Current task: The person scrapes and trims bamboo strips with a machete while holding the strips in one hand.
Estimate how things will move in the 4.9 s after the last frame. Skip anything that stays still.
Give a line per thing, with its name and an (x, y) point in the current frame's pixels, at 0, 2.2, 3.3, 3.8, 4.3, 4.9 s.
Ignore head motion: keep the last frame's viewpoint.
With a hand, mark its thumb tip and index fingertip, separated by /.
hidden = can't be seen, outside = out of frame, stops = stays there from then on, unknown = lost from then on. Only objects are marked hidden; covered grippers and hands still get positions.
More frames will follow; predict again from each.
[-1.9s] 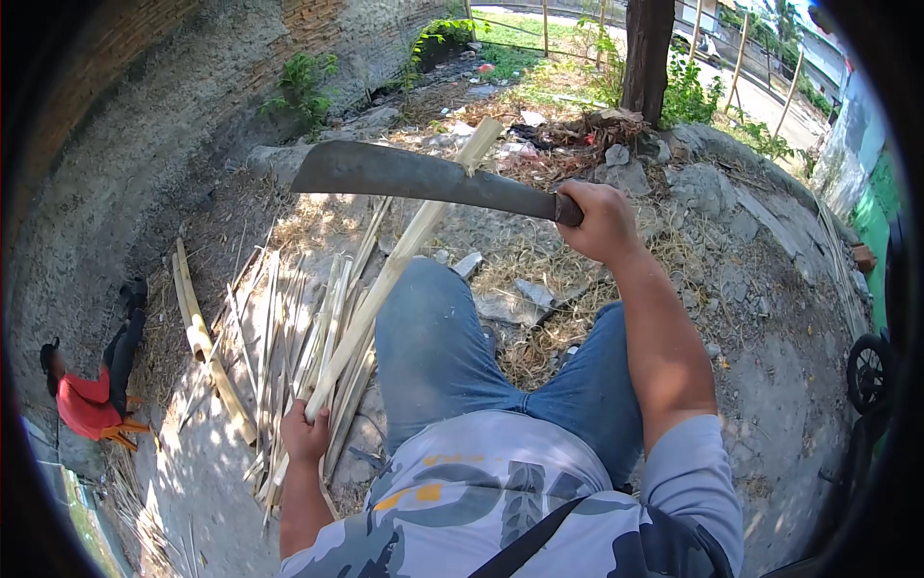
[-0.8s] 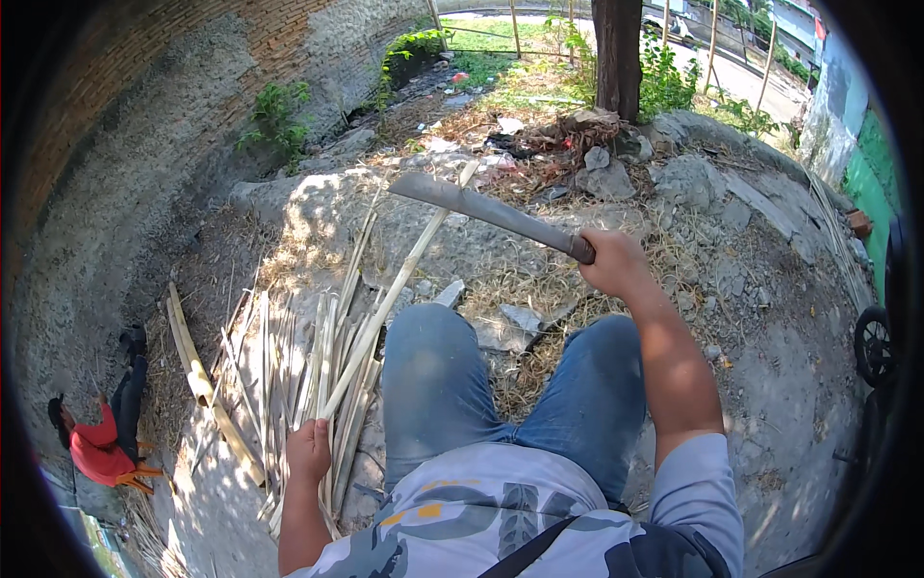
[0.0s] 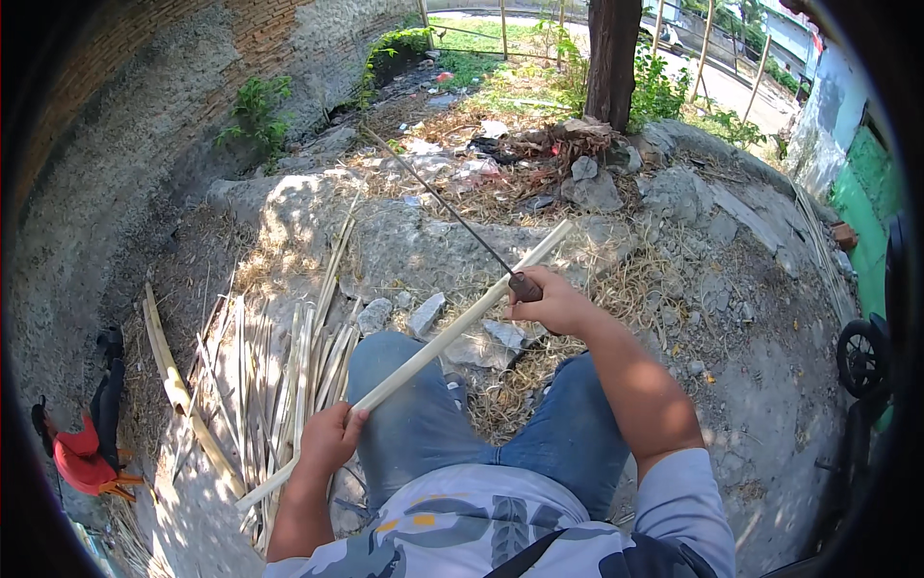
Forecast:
machete with wooden handle: (465, 225) (447, 268) (509, 211) (506, 212) (455, 269) (455, 311)
long pale bamboo strip: (407, 370) (419, 380) (426, 370) (429, 364) (402, 354) (400, 342)
right hand: (508, 313)/(511, 291) (507, 332)/(514, 313) (568, 269)/(574, 260) (565, 267)/(573, 258) (531, 285)/(533, 273) (533, 303)/(531, 293)

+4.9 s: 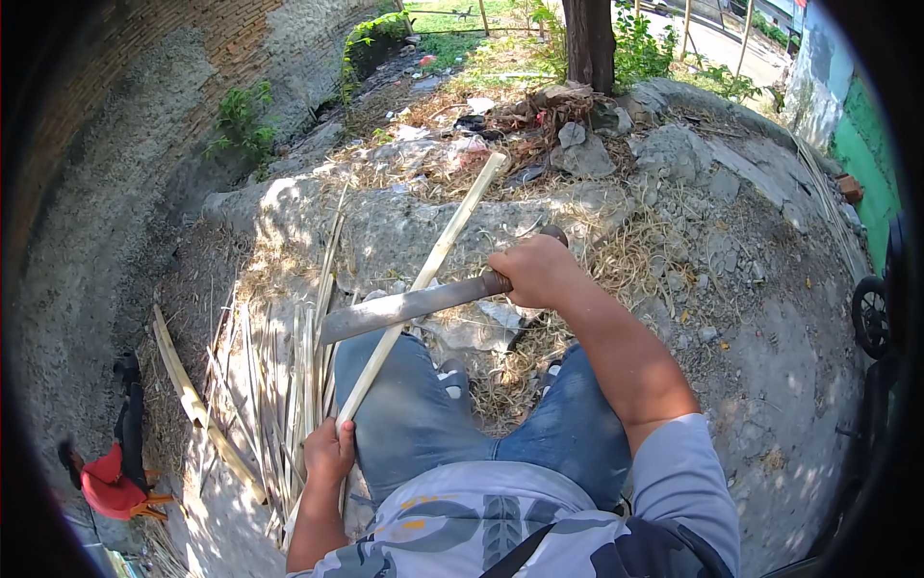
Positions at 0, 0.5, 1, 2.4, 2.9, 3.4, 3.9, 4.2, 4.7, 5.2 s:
machete with wooden handle: (436, 299) (471, 190) (510, 174) (425, 301) (517, 168) (467, 219) (606, 158) (519, 141) (431, 277) (435, 279)
right hand: (517, 283)/(515, 272) (538, 246)/(544, 235) (558, 233)/(566, 227) (490, 299)/(507, 276) (551, 232)/(565, 229) (539, 246)/(542, 235) (593, 216)/(601, 222) (561, 221)/(573, 212) (512, 285)/(510, 269) (507, 287)/(510, 272)

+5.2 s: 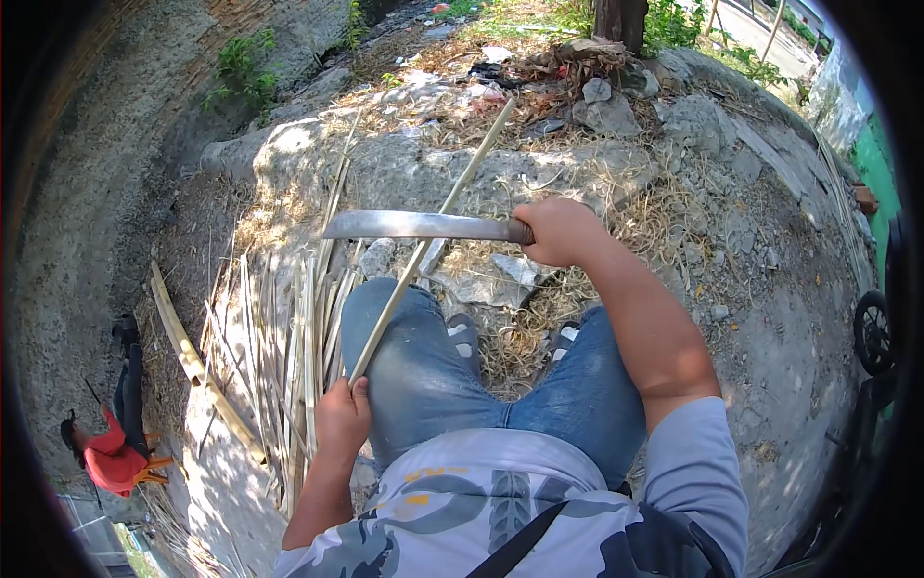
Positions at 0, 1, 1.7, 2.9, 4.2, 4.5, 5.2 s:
machete with wooden handle: (450, 227) (434, 243) (427, 261) (451, 212) (476, 175) (452, 206) (440, 229)
right hand: (529, 240)/(532, 224) (525, 247)/(523, 233) (519, 259)/(514, 244) (536, 243)/(534, 230) (548, 227)/(547, 213) (530, 236)/(533, 223) (526, 233)/(528, 220)

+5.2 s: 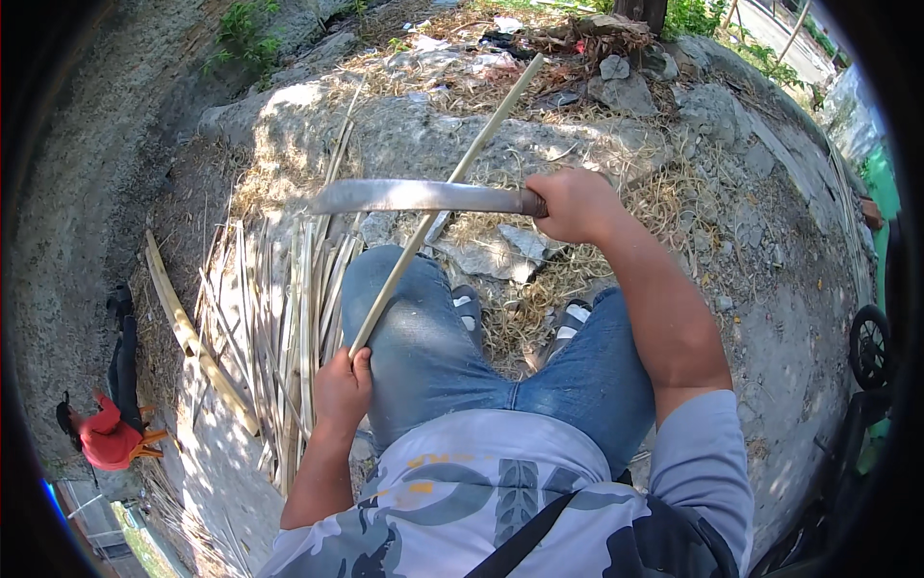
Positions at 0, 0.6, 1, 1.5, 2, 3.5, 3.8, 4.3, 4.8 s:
machete with wooden handle: (450, 197) (458, 182) (526, 104) (433, 234) (468, 160) (466, 172) stops
right hand: (542, 206)/(545, 192) (544, 215)/(546, 203) (569, 191)/(568, 178) (527, 236)/(522, 223) (547, 212)/(547, 195) (554, 216)/(552, 205) (553, 213)/(549, 201) (548, 212)/(546, 200) (540, 207)/(544, 194)

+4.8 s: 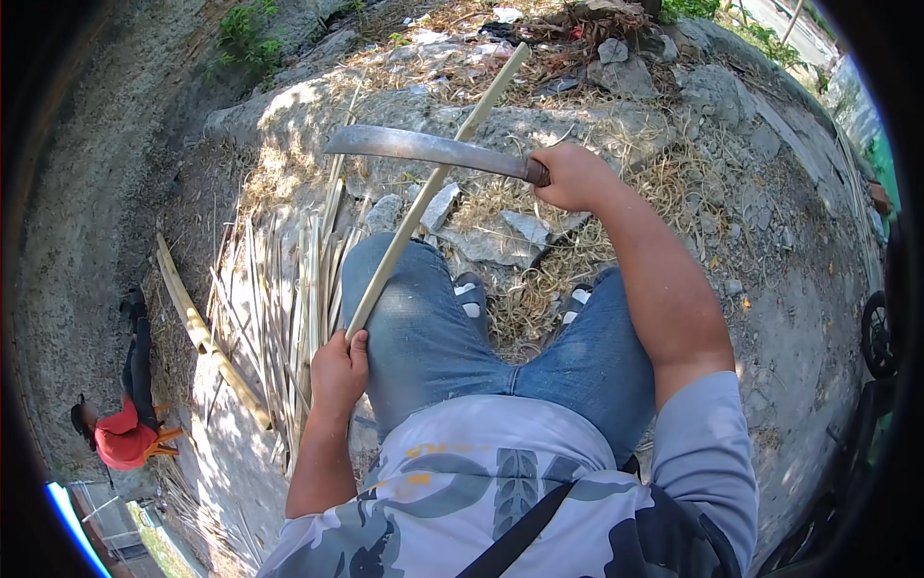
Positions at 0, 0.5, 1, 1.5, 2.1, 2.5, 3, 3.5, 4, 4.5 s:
machete with wooden handle: (456, 153) (441, 191) (489, 119) (495, 117) (455, 166) (479, 131) (467, 146) (490, 121) (463, 158) (465, 156)
right hand: (537, 189)/(541, 176) (536, 200)/(530, 187) (560, 181)/(562, 168) (556, 188)/(555, 174) (544, 197)/(542, 184) (553, 188)/(554, 177) (550, 195)/(549, 181) (552, 181)/(557, 169) (546, 197)/(551, 184) (551, 196)/(547, 182)

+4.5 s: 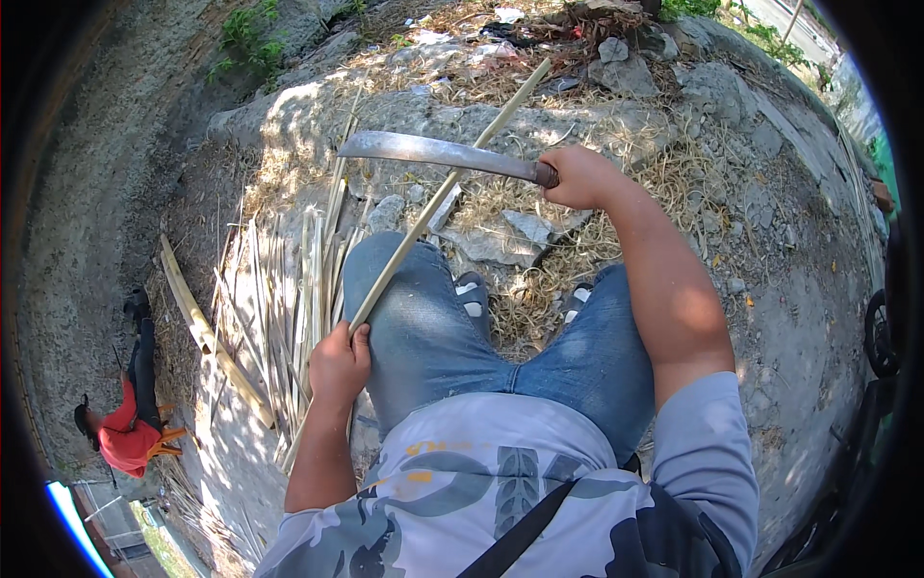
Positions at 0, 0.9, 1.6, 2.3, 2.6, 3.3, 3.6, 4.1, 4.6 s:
machete with wooden handle: (465, 156) (463, 154) (448, 191) (444, 196) (499, 103) (446, 190) (448, 189) (450, 183) (435, 203)
right hand: (551, 195)/(547, 181) (544, 193)/(548, 177) (542, 204)/(534, 191) (539, 204)/(532, 196) (561, 178)/(558, 168) (543, 207)/(537, 193) (543, 206)/(538, 192) (545, 199)/(543, 186) (533, 209)/(528, 197)

